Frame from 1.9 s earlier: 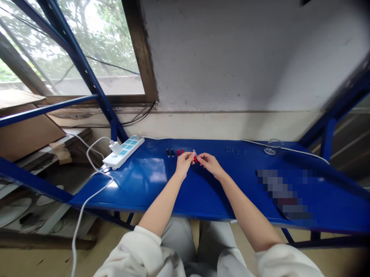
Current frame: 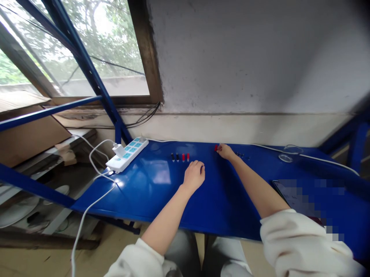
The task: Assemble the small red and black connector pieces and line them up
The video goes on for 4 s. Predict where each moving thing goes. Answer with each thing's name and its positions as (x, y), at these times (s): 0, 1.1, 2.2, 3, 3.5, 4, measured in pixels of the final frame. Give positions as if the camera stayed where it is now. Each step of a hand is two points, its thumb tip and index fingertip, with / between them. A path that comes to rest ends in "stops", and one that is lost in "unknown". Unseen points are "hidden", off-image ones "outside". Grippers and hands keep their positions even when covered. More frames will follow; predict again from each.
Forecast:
red connector piece: (188, 157) (203, 162) (208, 159) (204, 164) (203, 167) (208, 160)
left hand: (203, 167)/(206, 166) (205, 167)/(206, 165) (204, 159)/(203, 157) (202, 158)/(202, 160) stops
right hand: (218, 151)/(217, 150) (210, 163)/(207, 164) (213, 157)/(210, 156) (208, 160)/(206, 160) (203, 167)/(203, 166) (208, 163)/(210, 164)

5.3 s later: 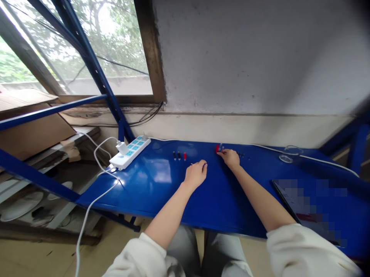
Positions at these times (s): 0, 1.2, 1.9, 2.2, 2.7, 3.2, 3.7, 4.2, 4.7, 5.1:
red connector piece: (185, 156) (207, 160) (205, 162) (198, 158) (204, 165) (206, 166) (218, 154) stops
black connector piece: (179, 155) (179, 155) (179, 155) (179, 155) (179, 155) (179, 155) (179, 155) (179, 155) (187, 156) (193, 157)
clear connector sleeve: hidden hidden hidden (205, 160) (203, 157) (214, 155) (222, 153) stops
left hand: (206, 165)/(207, 163) (205, 159)/(205, 158) (201, 156)/(201, 158) (195, 153)/(195, 157) (205, 158)/(203, 160) (206, 159)/(205, 163) (206, 163)/(205, 167) (209, 164)/(209, 167) (188, 159)/(180, 145) (184, 157)/(184, 153)
right hand: (218, 153)/(220, 155) (214, 157)/(214, 167) (208, 163)/(206, 161) (209, 161)/(208, 161) (206, 164)/(205, 163) (204, 168)/(205, 169) (218, 156)/(220, 158) (218, 156)/(219, 158) (220, 158)/(222, 158) (215, 160)/(217, 162)

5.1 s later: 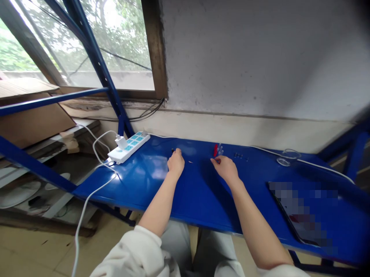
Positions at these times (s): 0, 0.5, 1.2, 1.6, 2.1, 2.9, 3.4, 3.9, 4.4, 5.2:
black connector piece: (191, 155) (200, 156) (204, 158) (202, 159) (199, 159) (203, 163) (217, 157) stops
black connector piece: (173, 153) (173, 153) (173, 153) (173, 153) (173, 153) (173, 153) (173, 153) (173, 153) (172, 152) (200, 155)
clear connector sleeve: hidden hidden hidden hidden (204, 152) (204, 159) (221, 156) stops
left hand: (182, 154)/(182, 150) (200, 156)/(201, 155) (200, 155)/(201, 157) (197, 153)/(197, 162) (197, 152)/(197, 160) (202, 158)/(204, 153) (206, 165)/(209, 165) (202, 159)/(199, 148) (177, 152)/(161, 150) (199, 155)/(199, 154)
right hand: (212, 159)/(215, 161) (209, 155)/(209, 165) (209, 157)/(208, 163) (207, 160)/(205, 162) (211, 155)/(209, 156) (201, 165)/(203, 167) (216, 159)/(217, 162) (216, 159)/(219, 162) (218, 161)/(222, 162) (208, 156)/(203, 164)

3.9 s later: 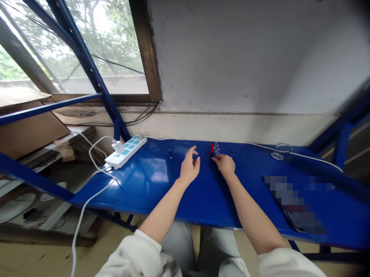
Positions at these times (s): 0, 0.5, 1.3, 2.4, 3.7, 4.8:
black connector piece: (171, 154) (169, 154) (197, 154) (195, 157) (195, 157) (211, 160)
clear connector sleeve: hidden hidden hidden hidden (199, 156) (216, 160)
left hand: (198, 159)/(195, 148) (174, 153)/(158, 152) (196, 154)/(196, 154) (193, 153)/(193, 158) (198, 158)/(198, 154) (213, 163)/(210, 162)
right hand: (213, 158)/(216, 160) (215, 160)/(219, 160) (204, 155)/(200, 163) (200, 159)/(200, 163) (201, 159)/(199, 159) (217, 164)/(218, 165)

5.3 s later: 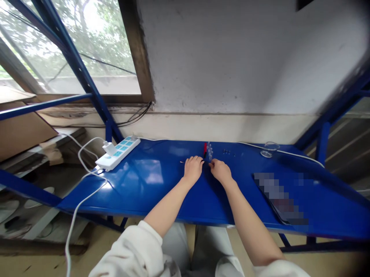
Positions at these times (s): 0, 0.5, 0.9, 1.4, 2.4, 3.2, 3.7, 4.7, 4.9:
black connector piece: (204, 159) (201, 156) (199, 155) (200, 155) (202, 158) (203, 159) (199, 157) (168, 155) (169, 154)
left hand: (203, 162)/(204, 159) (199, 156)/(202, 154) (197, 155)/(199, 152) (197, 153)/(197, 153) (203, 158)/(203, 156) (205, 159)/(204, 160) (199, 160)/(199, 160) (170, 157)/(169, 159) (171, 156)/(166, 154)
right hand: (211, 164)/(211, 164) (209, 163)/(208, 162) (208, 163)/(207, 162) (207, 163)/(206, 163) (207, 162)/(204, 158) (208, 161)/(203, 159) (201, 164)/(198, 152) (218, 149)/(217, 145) (218, 159)/(218, 158)

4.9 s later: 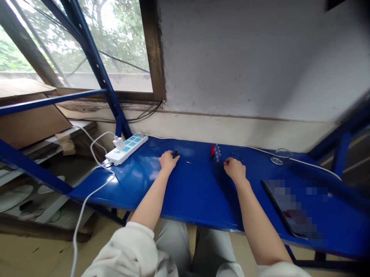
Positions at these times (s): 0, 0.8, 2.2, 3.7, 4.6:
black connector piece: (212, 157) (212, 157) (200, 158) (202, 163) (180, 154)
left hand: (178, 155)/(173, 153) (212, 160)/(213, 154) (204, 158)/(203, 156) (206, 163)/(206, 161) (163, 147)/(166, 149)
right hand: (226, 162)/(225, 160) (218, 162)/(219, 161) (211, 163)/(210, 163) (207, 165)/(207, 166) (180, 157)/(181, 158)

